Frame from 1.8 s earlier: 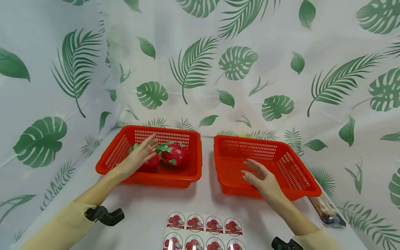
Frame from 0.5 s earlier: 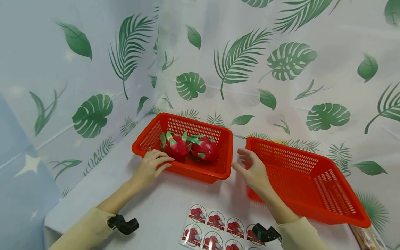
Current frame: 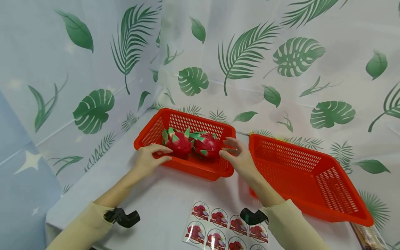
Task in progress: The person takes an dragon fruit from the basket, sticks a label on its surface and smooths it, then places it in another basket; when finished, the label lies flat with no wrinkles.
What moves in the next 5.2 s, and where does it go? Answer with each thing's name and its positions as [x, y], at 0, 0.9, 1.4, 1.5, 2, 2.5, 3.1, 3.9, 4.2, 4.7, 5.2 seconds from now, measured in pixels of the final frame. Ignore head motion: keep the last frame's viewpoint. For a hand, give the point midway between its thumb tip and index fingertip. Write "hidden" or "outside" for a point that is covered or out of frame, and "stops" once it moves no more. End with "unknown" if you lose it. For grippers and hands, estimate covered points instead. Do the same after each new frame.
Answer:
red dragon fruit with green tips: [179, 143] [179, 143] [178, 144] [177, 144] [178, 143] [176, 142] [178, 141] [182, 137] [184, 134] [195, 130] [210, 139]
right hand: [229, 144] [198, 134] [194, 135] [195, 135] [190, 141] [187, 142] [189, 140] [195, 135] [198, 132] [211, 127] [232, 136]

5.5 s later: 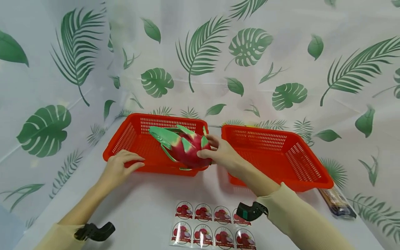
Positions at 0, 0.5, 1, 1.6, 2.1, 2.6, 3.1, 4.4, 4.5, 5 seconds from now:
red dragon fruit with green tips: [189, 149] [204, 172] [217, 186] [217, 194] [212, 196] [214, 194] [214, 192] [210, 190] [210, 190] [209, 185]
left hand: [151, 162] [152, 163] [151, 164] [151, 163] [151, 162] [152, 162] [151, 161] [187, 201] stops
right hand: [207, 144] [222, 165] [234, 179] [232, 186] [229, 189] [231, 187] [230, 185] [223, 181] [223, 181] [223, 176]

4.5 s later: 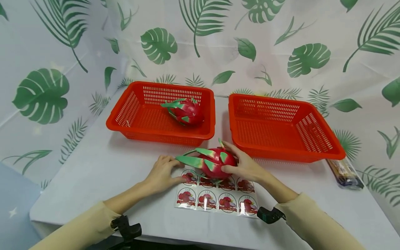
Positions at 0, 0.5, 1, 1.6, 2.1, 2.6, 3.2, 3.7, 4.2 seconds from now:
red dragon fruit with green tips: [214, 163] [213, 159] [212, 154] stops
round dragon fruit label: [189, 178] [189, 178] [189, 181] [196, 181] [196, 176] [200, 173] [201, 173] [199, 177] [202, 179]
sheet of round labels: [217, 192] [217, 192] [217, 193] [225, 196] [222, 194] [222, 193] [221, 194] stops
left hand: [192, 174] [191, 176] [192, 177] [200, 176] [198, 169] [201, 171] stops
right hand: [227, 155] [227, 150] [232, 153] [226, 169] [221, 169] [218, 174] [207, 178] [204, 181] [204, 179]

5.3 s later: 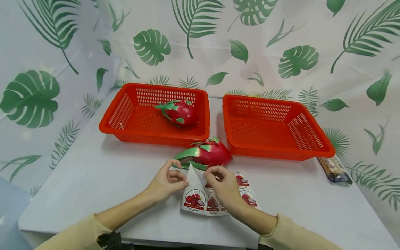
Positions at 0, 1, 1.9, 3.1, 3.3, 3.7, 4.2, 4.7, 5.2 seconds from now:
round dragon fruit label: [209, 176] [213, 173] [222, 172] [216, 166] [218, 167] [221, 153] [221, 156] [220, 158] [220, 160]
left hand: [192, 176] [188, 182] [227, 168] [215, 165] [217, 166] [220, 150] [220, 153] [219, 156] [220, 158]
right hand: [211, 173] [230, 169] [237, 167] [232, 166] [231, 168] [234, 155] [233, 156] stops

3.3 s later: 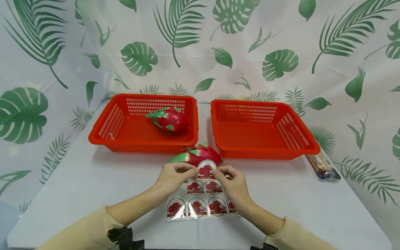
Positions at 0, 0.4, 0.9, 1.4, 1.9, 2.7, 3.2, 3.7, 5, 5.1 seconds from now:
red dragon fruit with green tips: [199, 156] [199, 156] [199, 156] [199, 156] [199, 156] [199, 156] [199, 156] [197, 169] stops
round dragon fruit label: [207, 170] [209, 156] [210, 159] [209, 161] [209, 163] [208, 163] [208, 164] [206, 164] [203, 176] [203, 176]
left hand: [205, 169] [208, 153] [208, 156] [208, 159] [209, 161] [208, 161] [206, 162] [205, 162] [208, 158] [208, 159]
right hand: [220, 170] [222, 157] [222, 158] [222, 159] [222, 160] [221, 162] [220, 163] [221, 159] [214, 160] [215, 160]

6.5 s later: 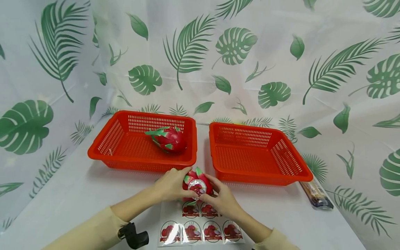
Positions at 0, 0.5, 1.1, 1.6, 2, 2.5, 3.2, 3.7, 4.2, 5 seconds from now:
left hand: [202, 181] [203, 183] [200, 183] [196, 179] [195, 182] [194, 184] [202, 189] stops
right hand: [208, 184] [207, 185] [209, 187] [210, 186] [208, 188] [205, 185] [249, 177] [275, 175] stops

